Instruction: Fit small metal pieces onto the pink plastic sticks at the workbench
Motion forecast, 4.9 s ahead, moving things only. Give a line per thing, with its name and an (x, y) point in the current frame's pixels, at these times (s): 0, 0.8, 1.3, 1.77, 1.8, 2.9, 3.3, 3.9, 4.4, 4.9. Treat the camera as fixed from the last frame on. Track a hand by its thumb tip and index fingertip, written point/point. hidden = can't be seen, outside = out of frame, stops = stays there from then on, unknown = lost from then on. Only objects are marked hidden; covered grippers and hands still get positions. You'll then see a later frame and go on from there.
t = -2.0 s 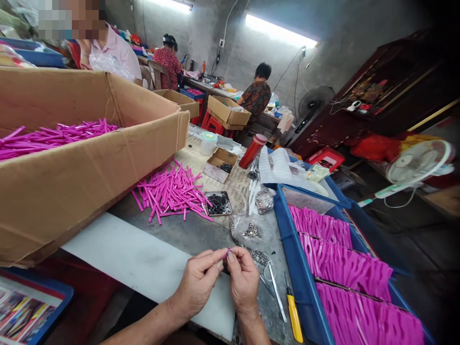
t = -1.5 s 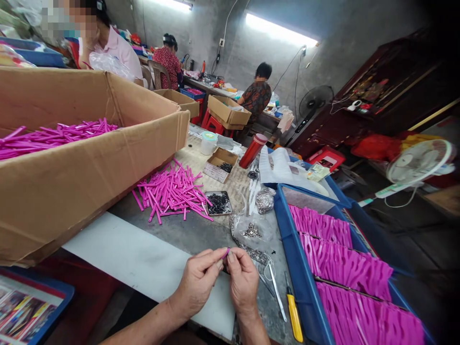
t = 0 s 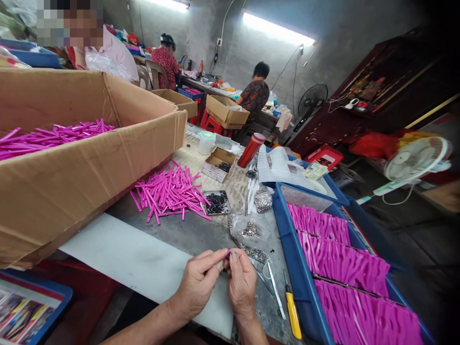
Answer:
pink plastic stick: (227, 253) (228, 252) (227, 253) (228, 251) (228, 251) (236, 227) (233, 225) stops
left hand: (222, 263)/(232, 252) (224, 261)/(233, 250) (225, 262)/(231, 251) (230, 257)/(233, 248) (230, 256)/(233, 248) (238, 232)/(240, 225) (232, 231)/(235, 223) stops
right hand: (234, 254)/(226, 261) (232, 252)/(227, 259) (231, 254)/(228, 255) (232, 252)/(230, 253) (232, 252)/(230, 253) (258, 226)/(255, 227) (253, 227)/(249, 232) (251, 225)/(247, 231) (237, 256)/(233, 262) (240, 255)/(235, 262)

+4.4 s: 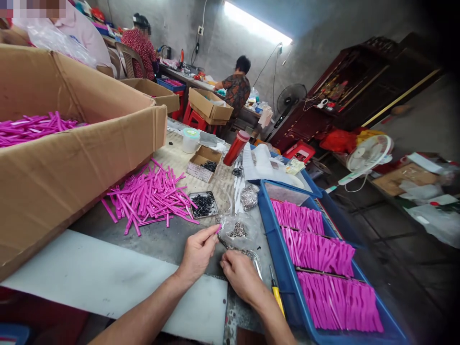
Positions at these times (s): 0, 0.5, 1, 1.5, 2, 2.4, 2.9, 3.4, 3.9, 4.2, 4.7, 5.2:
pink plastic stick: (218, 229) (218, 230) (219, 229) (220, 231) (224, 236) (228, 237) stops
left hand: (217, 236)/(221, 226) (217, 237)/(221, 227) (217, 237)/(221, 227) (217, 238)/(222, 228) (221, 243)/(228, 233) (222, 245)/(231, 235) stops
right hand: (226, 261)/(222, 268) (229, 258)/(224, 266) (227, 261)/(221, 264) (228, 260)/(222, 263) (233, 240)/(232, 243) (233, 238)/(232, 241) (235, 236)/(229, 245) stops

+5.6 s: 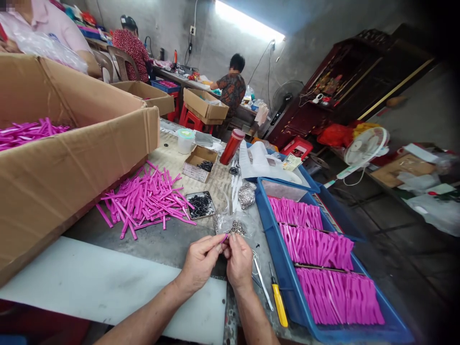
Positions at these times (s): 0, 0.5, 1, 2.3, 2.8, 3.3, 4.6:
pink plastic stick: (226, 239) (225, 239) (224, 239) (225, 239) (224, 239) (224, 239) (224, 262)
left hand: (220, 246)/(229, 236) (220, 245)/(228, 236) (220, 246)/(229, 236) (221, 246)/(229, 236) (221, 245)/(229, 235) (222, 246)/(228, 237) (225, 272)/(230, 256)
right hand: (231, 236)/(225, 245) (229, 237)/(226, 240) (228, 237)/(226, 241) (229, 238)/(226, 242) (228, 238)/(225, 241) (227, 239)/(226, 243) (229, 261)/(225, 266)

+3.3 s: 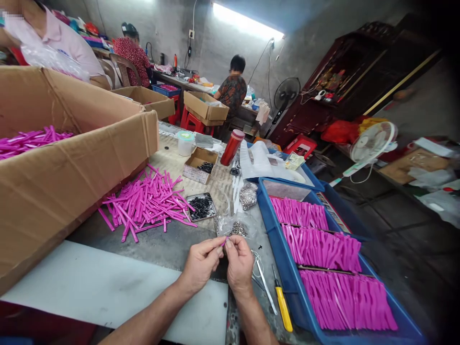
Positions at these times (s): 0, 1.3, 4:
pink plastic stick: (224, 241) (224, 265) (135, 310)
left hand: (222, 248)/(228, 239) (224, 275)/(230, 259) (127, 326)/(147, 295)
right hand: (227, 241)/(226, 245) (229, 263)/(225, 269) unknown

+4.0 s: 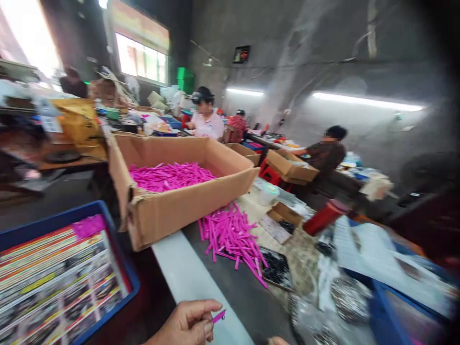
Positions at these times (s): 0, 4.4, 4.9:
left hand: (216, 324)/(224, 313) (141, 282)/(146, 279) (210, 246)/(209, 248)

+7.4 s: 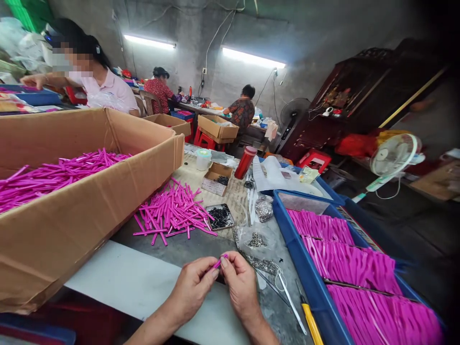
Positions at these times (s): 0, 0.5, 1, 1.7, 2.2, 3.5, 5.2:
pink plastic stick: (218, 264) (215, 224) (212, 225) (212, 224) (210, 222) (213, 225) (217, 232)
small black clip piece: hidden hidden hidden hidden (223, 219) (218, 230) (223, 228)
left hand: (218, 269)/(221, 278) (213, 230)/(217, 235) (211, 229)/(216, 227) (210, 228)/(215, 227) (211, 227)/(215, 227) (218, 229)/(214, 235) (218, 235)/(220, 240)
right hand: (224, 258)/(221, 262) (248, 226)/(244, 226) (235, 216)/(232, 219) (227, 219)/(225, 222) (224, 219)/(225, 224) (219, 230)/(219, 234) (224, 225)/(224, 228)

